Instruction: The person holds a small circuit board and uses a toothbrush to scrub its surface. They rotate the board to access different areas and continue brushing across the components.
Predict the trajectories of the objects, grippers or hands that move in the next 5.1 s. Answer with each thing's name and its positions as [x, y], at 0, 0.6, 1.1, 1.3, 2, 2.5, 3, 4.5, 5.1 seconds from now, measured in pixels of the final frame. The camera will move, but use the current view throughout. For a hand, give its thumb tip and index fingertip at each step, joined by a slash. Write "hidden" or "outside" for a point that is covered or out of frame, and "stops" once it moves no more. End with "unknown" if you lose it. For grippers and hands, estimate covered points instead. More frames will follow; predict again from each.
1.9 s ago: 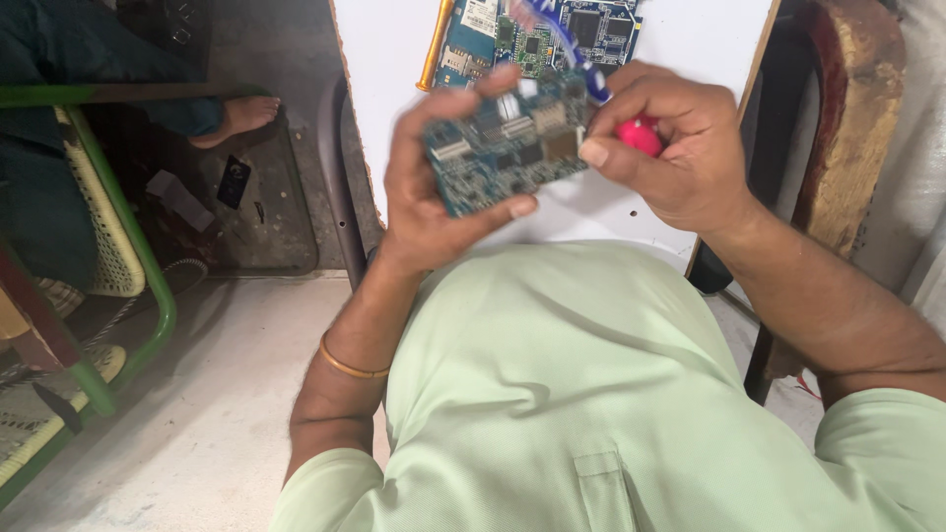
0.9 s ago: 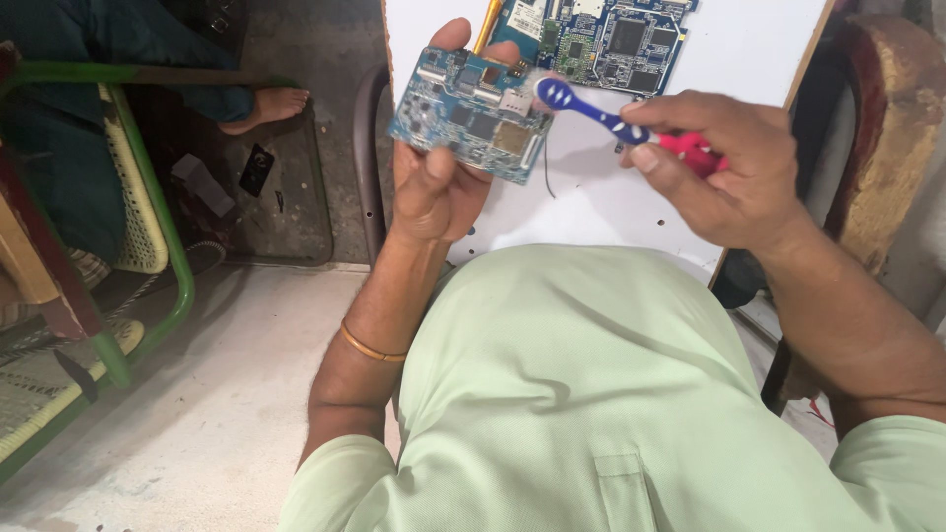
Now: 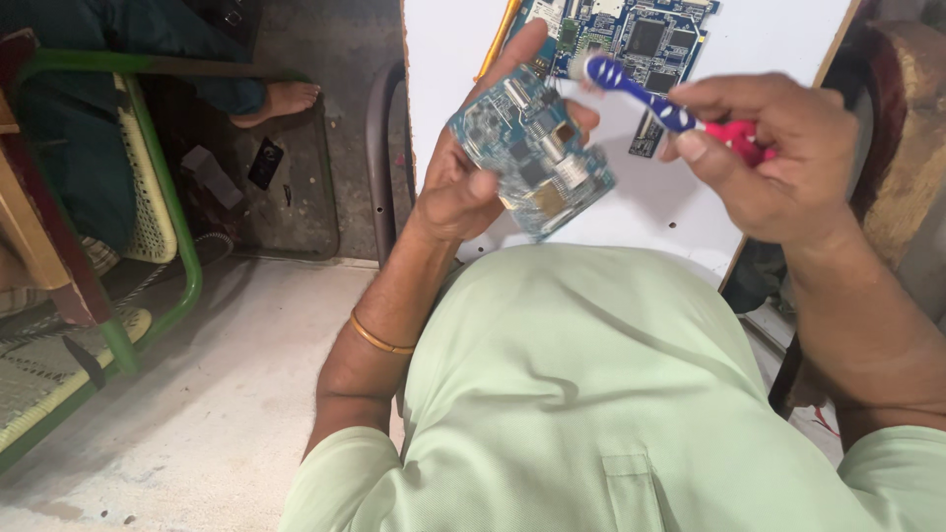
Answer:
small blue-green circuit board: [531, 152] [511, 145] [536, 148] [552, 168] [564, 177] [573, 170] [608, 169] [569, 167] [584, 145]
blue and pink toothbrush: [671, 114] [639, 121] [698, 73] [638, 84] [630, 90] [641, 83] [682, 80] [647, 79] [658, 67]
left hand: [493, 181]/[532, 41] [474, 102]/[575, 51] [488, 122]/[571, 60] [515, 140]/[585, 82] [543, 141]/[596, 147] [526, 119]/[600, 120] [620, 249]/[617, 100] [522, 122]/[609, 156] [493, 87]/[605, 114]
right hand: [684, 129]/[688, 90] [648, 128]/[642, 103] [706, 96]/[711, 60] [635, 155]/[640, 120] [624, 163]/[636, 143] [657, 129]/[636, 126] [634, 157]/[656, 117] [636, 155]/[638, 119] [653, 125]/[659, 128]

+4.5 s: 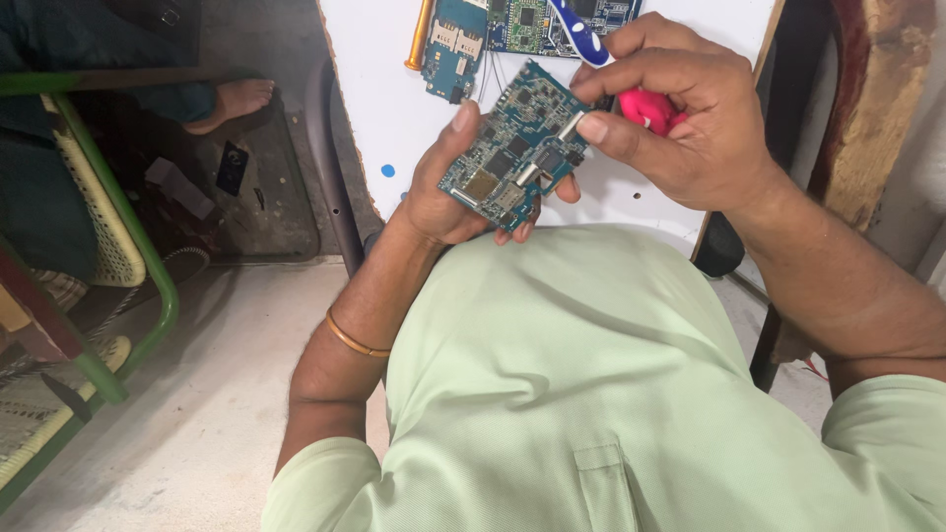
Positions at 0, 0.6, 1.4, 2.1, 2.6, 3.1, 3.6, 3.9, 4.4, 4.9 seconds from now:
small blue-green circuit board: [519, 148] [532, 122] [568, 68] [542, 90] [552, 107] [469, 58] [470, 57] [469, 58] [462, 61] [458, 60]
blue and pink toothbrush: [587, 43] [598, 28] [659, 10] [623, 32] [620, 28] [649, 17] [609, 42] [592, 57] [586, 71] [560, 119]
left hand: [461, 104]/[563, 130] [425, 70]/[553, 86] [525, 154]/[503, 70] [537, 132]/[512, 123] [494, 120]/[499, 54] [414, 79]/[437, 65] [426, 85]/[440, 74] [427, 91]/[438, 68] [422, 88]/[435, 84] [413, 83]/[430, 65]
right hand: [585, 127]/[584, 87] [600, 93]/[609, 95] [652, 56]/[646, 58] [611, 104]/[622, 116] [629, 69]/[637, 115] [655, 44]/outside [623, 63]/[613, 23] [600, 76]/[590, 30] [595, 90]/[579, 45] [568, 129]/[549, 95]

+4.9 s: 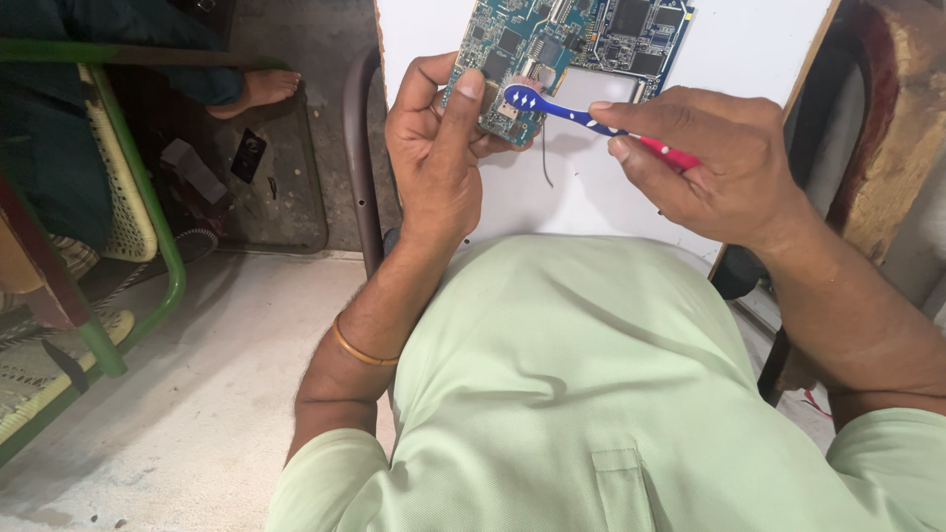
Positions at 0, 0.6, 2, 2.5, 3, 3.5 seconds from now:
small blue-green circuit board: [511, 62] [523, 63] [558, 96] [577, 138] [595, 138] [488, 95]
blue and pink toothbrush: [606, 127] [607, 114] [698, 28] [652, 45] [657, 45] [639, 81]
left hand: [467, 80]/[482, 65] [481, 84]/[490, 66] [512, 97]/[528, 72] [541, 124]/[556, 99] [570, 245]/[553, 46] [446, 120]/[497, 16]
right hand: [613, 138]/[599, 104] [623, 123]/[611, 98] [696, 60]/[694, 22] [634, 137]/[646, 83] [650, 117]/[652, 85] [657, 121]/[666, 55]

